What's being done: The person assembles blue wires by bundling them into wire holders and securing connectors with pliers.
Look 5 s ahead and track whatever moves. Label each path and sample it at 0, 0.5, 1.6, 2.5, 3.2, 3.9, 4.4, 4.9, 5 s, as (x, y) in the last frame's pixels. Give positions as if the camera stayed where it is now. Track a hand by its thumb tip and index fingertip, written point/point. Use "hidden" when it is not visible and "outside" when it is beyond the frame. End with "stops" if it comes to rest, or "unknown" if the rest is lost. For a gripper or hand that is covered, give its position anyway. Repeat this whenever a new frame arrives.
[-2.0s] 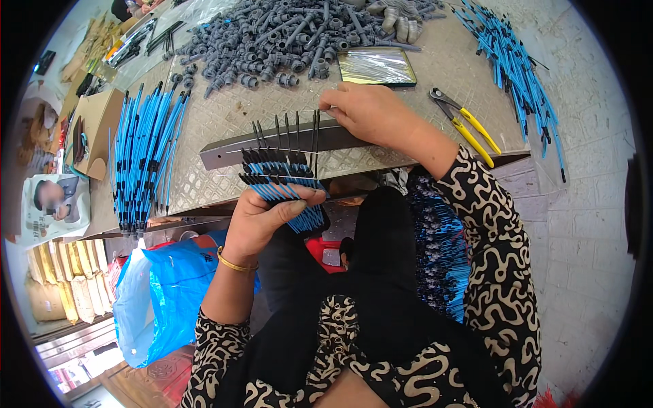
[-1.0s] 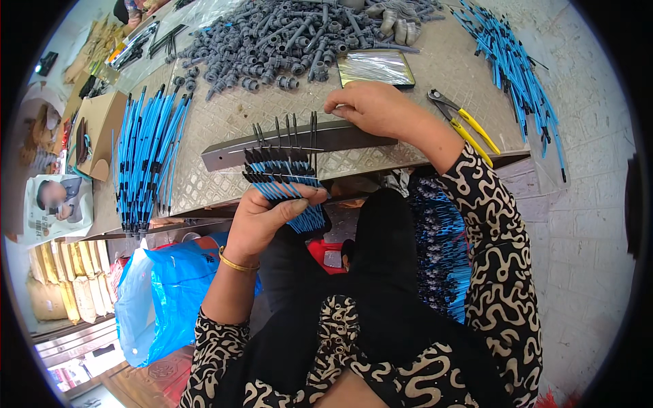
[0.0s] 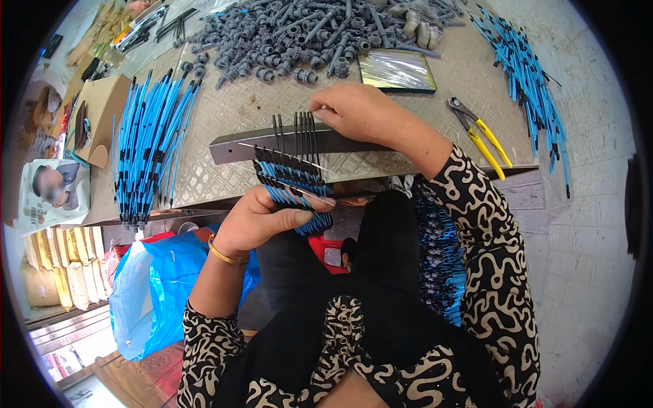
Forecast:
bundle of blue ribs with black tips: (297, 182) (287, 185) (300, 208) (344, 303) (330, 274) (323, 251) (329, 247) (338, 240) (340, 239)
left hand: (307, 219)/(321, 205) (287, 226)/(304, 210) (290, 252)/(309, 238) (344, 336)/(354, 326) (341, 277)/(342, 253) (291, 214)/(295, 212) (295, 211)/(296, 204) (263, 76)/(269, 67) (266, 76)/(274, 66)
right hand: (321, 114)/(316, 110) (299, 119)/(296, 114) (332, 154)/(319, 145) (355, 299)/(341, 281) (321, 270)/(322, 255) (314, 235)/(315, 229) (321, 233)/(319, 228) (326, 230)/(324, 233) (328, 229)/(324, 231)

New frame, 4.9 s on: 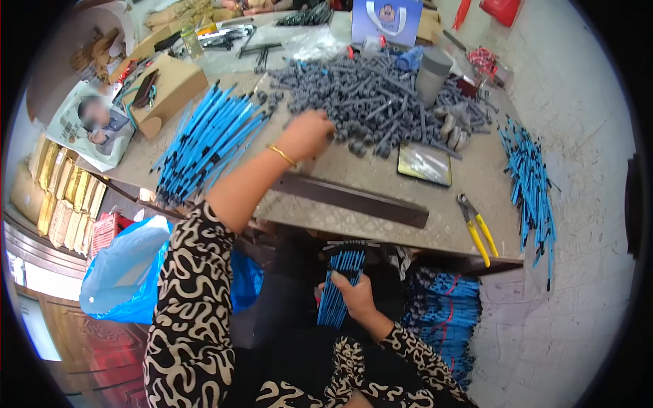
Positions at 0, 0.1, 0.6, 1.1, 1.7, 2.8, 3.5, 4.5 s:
bundle of blue ribs with black tips: (340, 286) (341, 285) (336, 289) (328, 289) (327, 286) (320, 286) (322, 287) (323, 291)
gray plastic connector: hidden hidden (308, 207) (300, 233) (299, 240) (299, 240) (302, 240) (305, 253)
left hand: (324, 134)/(331, 128) (326, 134)/(334, 129) (302, 189)/(311, 180) (291, 223)/(302, 214) (292, 229)/(304, 223) (297, 236)/(301, 226) (300, 250)/(308, 232) (304, 262)/(315, 244)
right hand: (333, 274)/(329, 276) (335, 273)/(330, 275) (328, 278)/(325, 277) (320, 276)/(319, 274) (318, 275)/(317, 273) (308, 277)/(310, 274) (314, 274)/(311, 275) (313, 283)/(307, 283)

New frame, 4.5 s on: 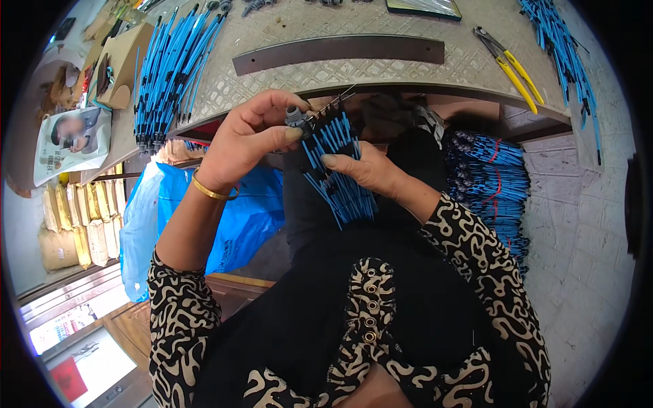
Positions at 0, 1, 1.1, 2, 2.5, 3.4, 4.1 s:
bundle of blue ribs with black tips: (338, 165) (340, 165) (339, 166) (343, 171) (342, 173) (350, 175) (363, 177)
gray plastic connector: (296, 119) (307, 116) (304, 118) (309, 118) (309, 115) (316, 126) (328, 124)
left hand: (297, 131)/(305, 106) (312, 134)/(314, 103) (308, 137)/(312, 106) (304, 135)/(307, 111) (318, 136)/(314, 112) (317, 149)/(333, 120) (331, 136)/(344, 118)
right hand: (324, 159)/(321, 164) (334, 150)/(318, 159) (333, 154)/(317, 163) (333, 157)/(327, 181) (327, 162)/(329, 169) (344, 157)/(342, 153) (358, 159)/(342, 157)

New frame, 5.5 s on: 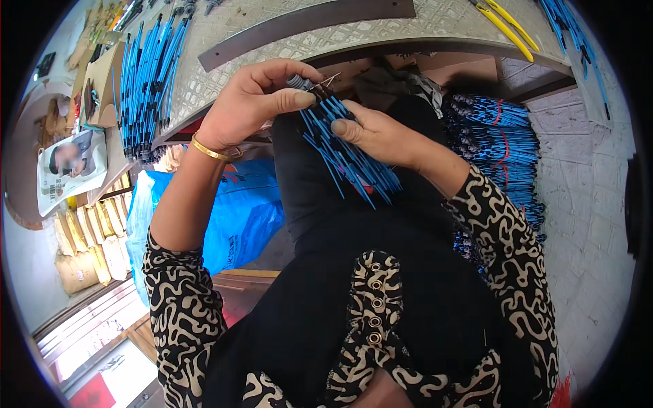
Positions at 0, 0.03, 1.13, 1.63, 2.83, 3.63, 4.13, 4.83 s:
bundle of blue ribs with black tips: (347, 145) (347, 145) (351, 145) (344, 150) (332, 160) (329, 180) (300, 204) (344, 174)
gray plastic connector: (299, 85) (299, 84) (290, 85) (295, 94) (262, 107) (252, 140) (212, 205) (333, 158)
left hand: (308, 97)/(319, 78) (310, 97)/(320, 78) (306, 94)/(308, 60) (319, 97)/(320, 91) (267, 109)/(287, 94) (276, 127)/(269, 128) (222, 185)/(221, 189) (367, 161)/(344, 149)
right hand: (326, 125)/(330, 120) (328, 124)/(328, 120) (335, 114)/(341, 120) (337, 129)/(349, 123) (317, 132)/(317, 124) (313, 157)/(310, 145) (326, 187)/(326, 181) (358, 173)/(347, 150)

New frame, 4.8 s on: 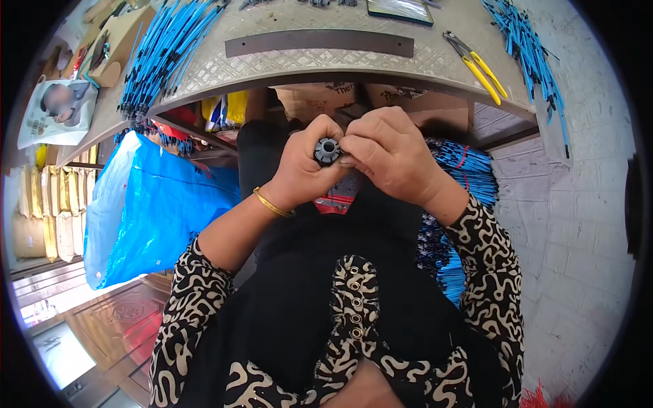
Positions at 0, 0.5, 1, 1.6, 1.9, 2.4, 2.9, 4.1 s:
bundle of blue ribs with black tips: (333, 166) (328, 152) (340, 129) (321, 121) (323, 133) (324, 138) (318, 152) (322, 155)
gray plastic connector: (326, 151) (323, 143) (329, 122) (311, 117) (316, 123) (318, 129) (313, 149) (316, 151)
yellow-handled pliers: (474, 63) (474, 63) (474, 63) (456, 62) (373, 112) (371, 113) (367, 173) (368, 180)
left hand: (354, 158)/(337, 144) (346, 151)/(335, 139) (350, 127)/(341, 122) (335, 120)/(322, 118) (342, 126)/(329, 119) (337, 136)/(326, 127) (339, 178)/(333, 149) (337, 183)/(336, 154)
right hand: (348, 163)/(346, 139) (350, 150)/(348, 134) (445, 82)/(454, 70) (456, 95)/(452, 87) (414, 105)/(399, 90) (410, 105)/(398, 93) (391, 170)/(378, 199) (394, 194)/(359, 191)

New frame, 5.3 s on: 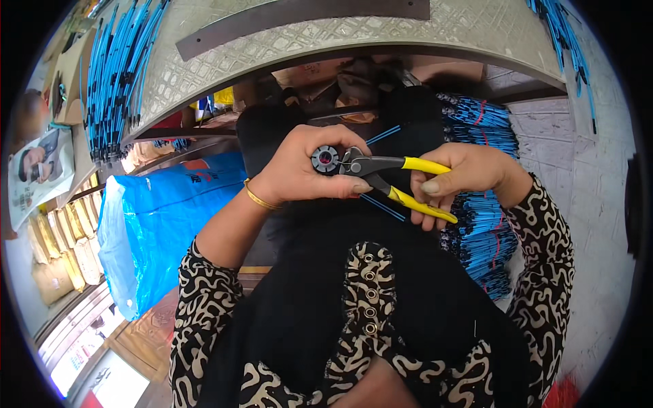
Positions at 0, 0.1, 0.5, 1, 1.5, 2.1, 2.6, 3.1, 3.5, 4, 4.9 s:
bundle of blue ribs with black tips: (337, 167) (335, 168) (335, 170) (337, 165) (306, 169) (293, 172) (296, 175) (304, 158) (299, 163) (301, 183) (319, 184)
gray plastic connector: (325, 159) (323, 159) (321, 163) (321, 148) (268, 118) (254, 134) (250, 140) (286, 140) (285, 142) (295, 141) (331, 132)
yellow-handled pliers: (394, 177) (392, 178) (386, 182) (390, 158) (350, 97) (323, 144) (333, 131) (366, 156) (352, 161) (365, 161) (406, 169)
left hand: (360, 194)/(362, 161) (359, 193)/(361, 161) (356, 192)/(358, 165) (358, 170)/(358, 152) (284, 124)/(299, 65) (270, 155)/(293, 81) (308, 162)/(298, 140) (322, 160)/(315, 142) (318, 170)/(314, 153) (330, 168)/(318, 142) (353, 171)/(357, 131)
right hand: (421, 192)/(420, 200) (419, 188)/(420, 198) (405, 191)/(404, 202) (405, 183)/(408, 175) (357, 140)/(355, 118) (320, 163)/(320, 147) (342, 167)/(331, 145) (388, 195)/(372, 169) (364, 192)/(358, 179) (388, 179)/(382, 186) (442, 168)/(397, 164)

